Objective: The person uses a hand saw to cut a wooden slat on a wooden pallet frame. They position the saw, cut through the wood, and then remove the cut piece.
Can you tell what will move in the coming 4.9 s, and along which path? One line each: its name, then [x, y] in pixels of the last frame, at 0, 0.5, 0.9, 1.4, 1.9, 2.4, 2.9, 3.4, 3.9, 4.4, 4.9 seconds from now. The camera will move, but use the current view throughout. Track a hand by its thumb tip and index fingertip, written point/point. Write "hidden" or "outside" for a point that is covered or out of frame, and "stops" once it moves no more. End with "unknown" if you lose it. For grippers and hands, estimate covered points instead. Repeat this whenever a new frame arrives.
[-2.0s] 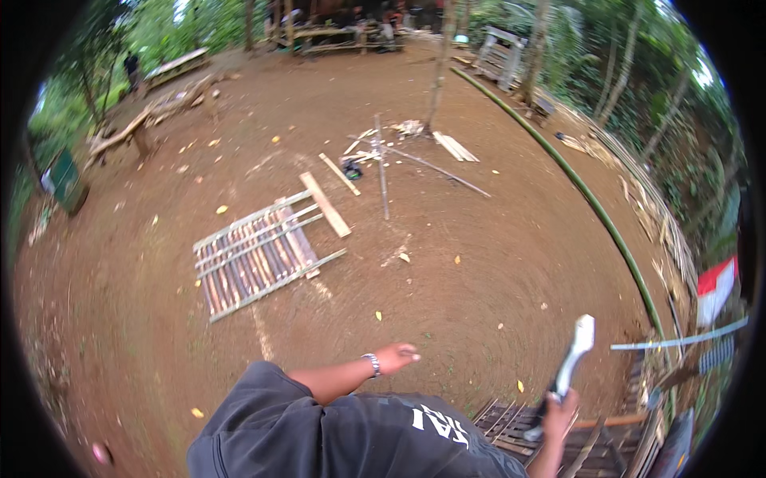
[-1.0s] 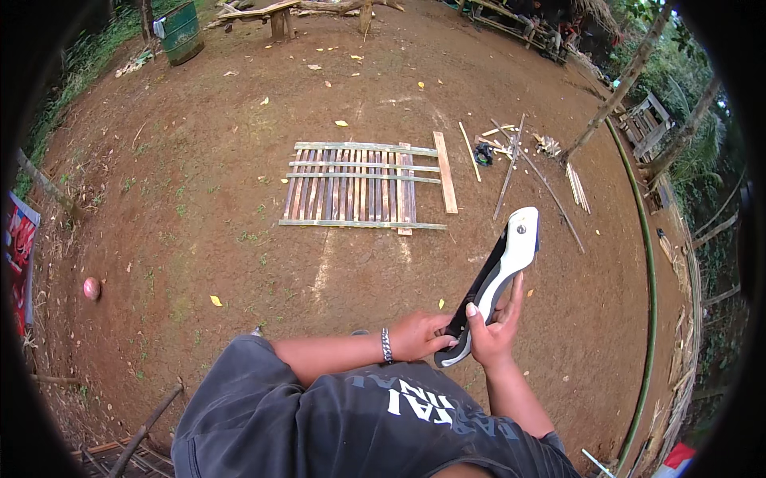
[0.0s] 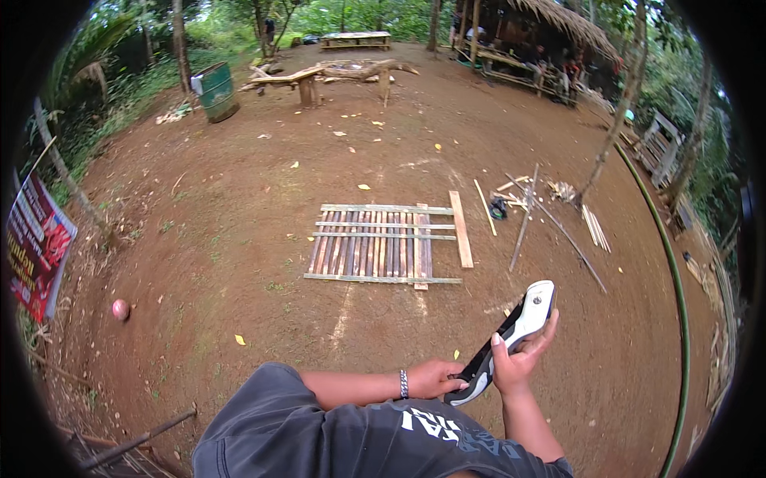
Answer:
folding hand saw with white and grey handle: [524, 323] [509, 302] [508, 295] [512, 293] [535, 289] [521, 321] [483, 342] [456, 363] [437, 353] [435, 388] [455, 391]
left hand: [465, 386]/[465, 378] [462, 380]/[464, 373] [463, 380]/[465, 372] [460, 376]/[462, 370] [431, 347]/[428, 345] [405, 343]/[401, 340] [364, 336]/[362, 332] [356, 294]/[356, 288] [362, 271]/[363, 266] [365, 327]/[364, 316] [364, 346]/[362, 340]
right hand: [496, 338]/[554, 308] [483, 324]/[536, 285] [480, 321]/[530, 281] [488, 321]/[533, 281] [512, 324]/[552, 282] [514, 357]/[542, 309] [493, 386]/[505, 327] [468, 409]/[481, 347] [447, 418]/[451, 394] [426, 438]/[436, 433] [426, 439]/[433, 435]

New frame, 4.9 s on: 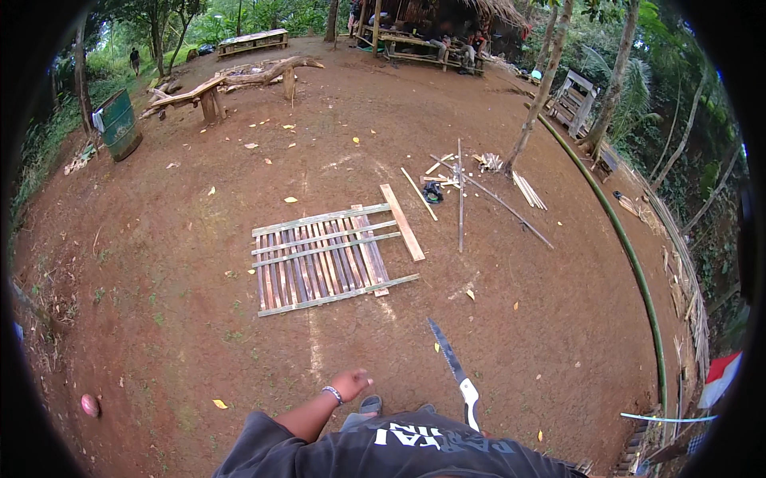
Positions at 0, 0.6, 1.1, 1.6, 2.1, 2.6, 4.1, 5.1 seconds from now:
folding hand saw with white and grey handle: [468, 390] [486, 393] [458, 398] [450, 392] [443, 388] [425, 393] [420, 388] [425, 395]
left hand: [372, 382]/[363, 375] [365, 397]/[357, 391] [363, 415]/[349, 411] [346, 409]/[338, 404] [344, 421]/[335, 419] [339, 420]/[333, 420] [321, 419]/[317, 419] [326, 418]/[322, 418]
right hand: [462, 440]/[464, 434] [484, 454]/[487, 447] [472, 451]/[478, 439] [458, 445]/[463, 439] [445, 441]/[449, 437] [424, 439]/[425, 435] [414, 433]/[416, 430] [416, 438]/[418, 436]

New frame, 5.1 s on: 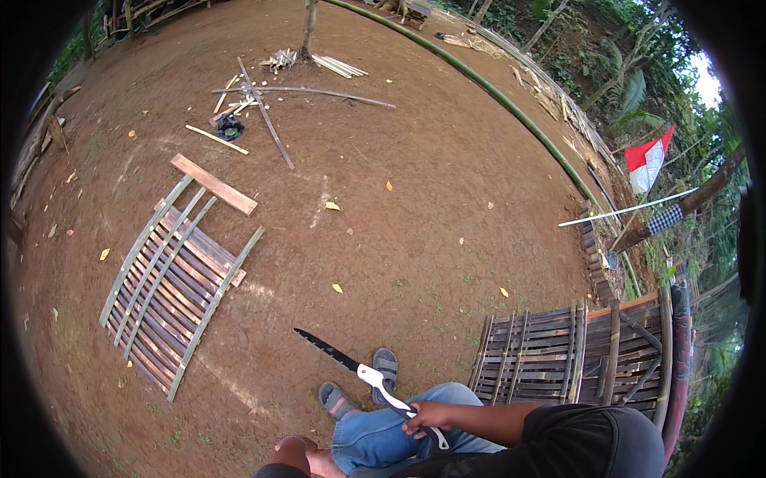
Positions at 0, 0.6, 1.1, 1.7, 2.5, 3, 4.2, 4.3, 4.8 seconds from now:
left hand: [309, 449]/[306, 448] [312, 445]/[306, 444] [317, 441]/[309, 442] [308, 443]/[304, 441] [309, 440]/[305, 437] [308, 441]/[302, 439] [314, 441]/[309, 439] [312, 440]/[307, 438] [312, 433]/[301, 429]

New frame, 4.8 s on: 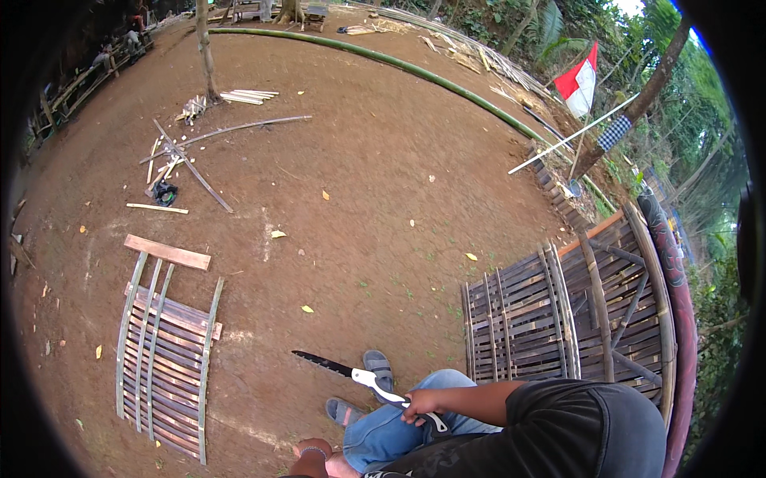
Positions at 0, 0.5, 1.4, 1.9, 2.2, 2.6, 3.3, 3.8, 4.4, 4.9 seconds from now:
folding hand saw with white and grey handle: [363, 376] [363, 366] [426, 339] [392, 311] [378, 327] [330, 297] [240, 267] [200, 267] [190, 240] [211, 266]
left hand: [330, 450]/[321, 450] [337, 450]/[331, 450] [319, 464]/[323, 467] [311, 466]/[310, 468] [343, 430]/[338, 427] [329, 412]/[331, 411] [203, 402]/[208, 407] [190, 387]/[197, 391] [163, 332]/[162, 336] [157, 296]/[145, 299]
right hand: [402, 418]/[400, 411] [392, 413]/[395, 405] [463, 372]/[468, 364] [446, 348]/[448, 341] [438, 343]/[433, 339] [401, 304]/[397, 308] [298, 311]/[296, 308] [240, 286]/[242, 290] [218, 262]/[217, 261] [222, 304]/[223, 299]

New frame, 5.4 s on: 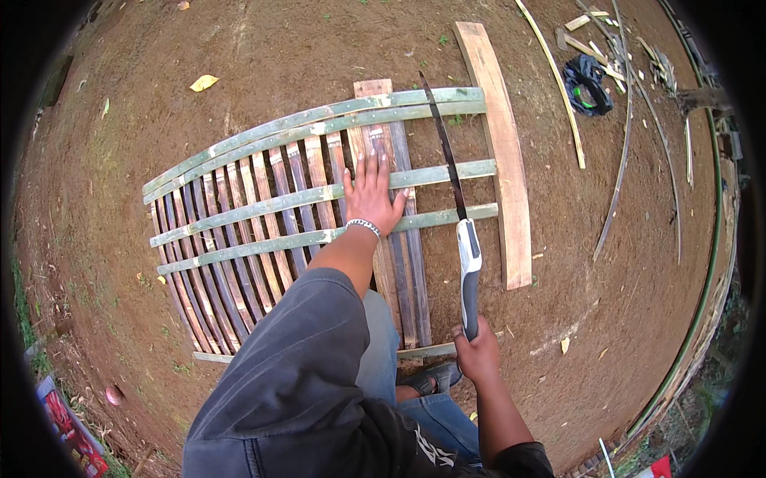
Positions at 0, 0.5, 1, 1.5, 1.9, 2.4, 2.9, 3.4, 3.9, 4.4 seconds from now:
folding hand saw with white and grey handle: [468, 243] [438, 198] [438, 209] [440, 206] [438, 205] [438, 206] [440, 210] [441, 190] [437, 183] [439, 206]
left hand: [403, 189]/[380, 157] [403, 189]/[380, 157] [404, 92]/[395, 72] [400, 92]/[394, 87] [396, 87]/[393, 84] [396, 86]/[392, 83] [406, 94]/[392, 87] stops
right hand: [456, 332]/[462, 323] [434, 282]/[444, 273] [433, 286]/[443, 282] [431, 281]/[441, 274] [434, 285]/[447, 267] [433, 284]/[445, 265] [444, 281]/[450, 265] [446, 260]/[451, 250] [443, 259]/[448, 247] [443, 270]/[449, 256]

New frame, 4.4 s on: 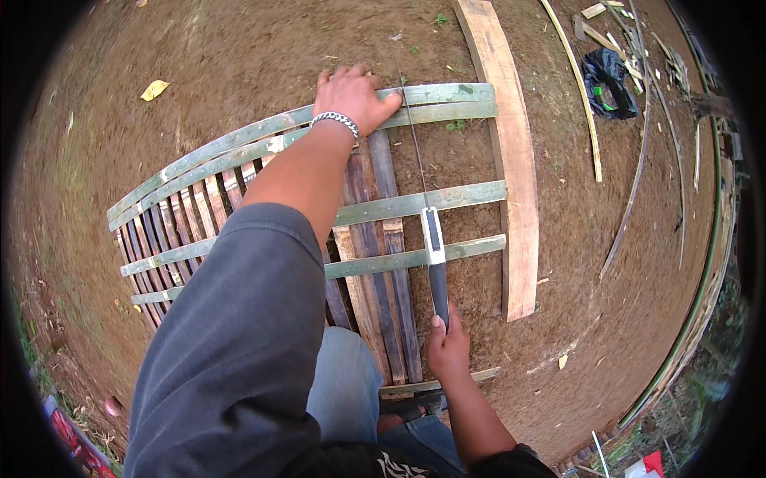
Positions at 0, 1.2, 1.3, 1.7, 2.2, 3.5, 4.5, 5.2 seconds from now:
folding hand saw with white and grey handle: [432, 233] [433, 252] [431, 229] [431, 231] [419, 159] [417, 158] [429, 205] [435, 254]
right hand: [436, 312]/[443, 293] [432, 325]/[438, 321] [433, 309]/[439, 306] [434, 310]/[440, 309] [428, 268]/[436, 271] [427, 273]/[435, 277] [433, 289]/[442, 293] [431, 321]/[437, 320]

